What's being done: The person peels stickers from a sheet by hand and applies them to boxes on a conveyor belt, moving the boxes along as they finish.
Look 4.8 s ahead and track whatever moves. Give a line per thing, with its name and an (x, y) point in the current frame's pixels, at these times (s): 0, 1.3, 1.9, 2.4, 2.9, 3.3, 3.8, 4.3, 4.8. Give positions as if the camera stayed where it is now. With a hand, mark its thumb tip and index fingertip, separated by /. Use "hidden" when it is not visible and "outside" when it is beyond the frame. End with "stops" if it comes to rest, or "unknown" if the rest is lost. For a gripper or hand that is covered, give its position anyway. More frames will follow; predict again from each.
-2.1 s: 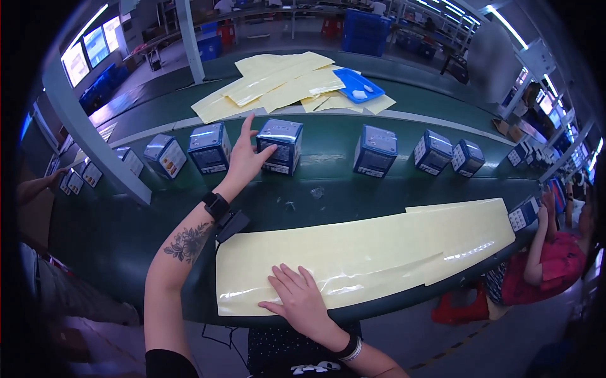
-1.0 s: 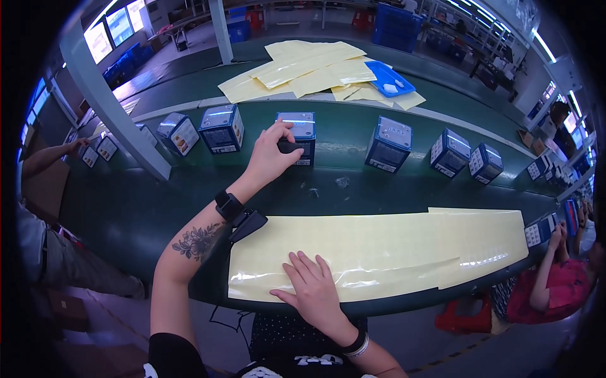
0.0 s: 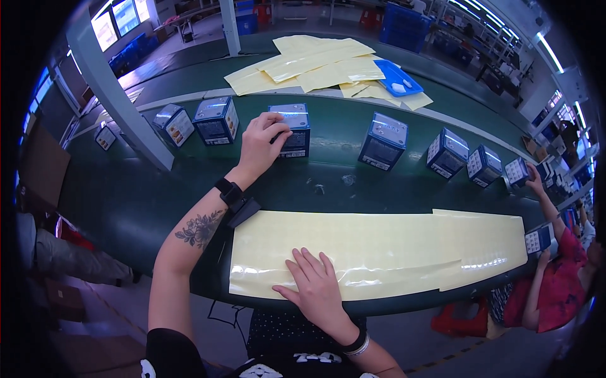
clear round sticker: hidden (290, 272) (360, 189) (381, 138) (379, 137) (375, 136) hidden hidden hidden
clear round sticker: hidden hidden hidden hidden hidden hidden hidden (321, 275) (425, 212)
left hand: (287, 133)/(285, 128) (281, 282)/(288, 274) (355, 193)/(356, 184) (377, 142)/(377, 134) (376, 140)/(377, 133) (371, 144)/(377, 129) (306, 284)/(312, 267) (312, 284)/(319, 280) (420, 217)/(423, 207)

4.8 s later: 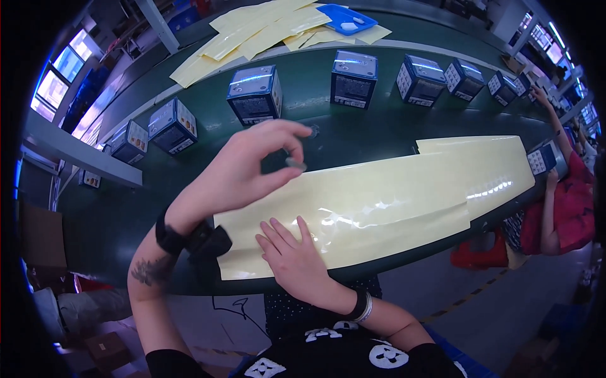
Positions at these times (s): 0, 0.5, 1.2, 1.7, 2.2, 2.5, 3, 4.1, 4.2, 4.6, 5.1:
clear round sticker: (296, 164) (348, 75) (345, 75) hidden hidden hidden hidden hidden hidden hidden hidden
clear round sticker: hidden hidden hidden hidden hidden (264, 246) (270, 256) (418, 75) (419, 76) (418, 76) hidden
left hand: (292, 172)/(289, 159) (346, 81)/(343, 74) (343, 81)/(348, 62) (243, 260)/(244, 238) (256, 255)/(255, 246) (259, 254)/(261, 247) (262, 257)/(264, 253) (417, 80)/(414, 74) (419, 78)/(415, 71) (417, 80)/(416, 72) (436, 156)/(454, 124)
right hand: (268, 255)/(262, 235) (272, 256)/(266, 234) (281, 258)/(275, 236) (299, 251)/(292, 233) (309, 249)/(302, 232) (313, 249)/(308, 232) (321, 247)/(315, 229) (330, 250)/(322, 224) unknown

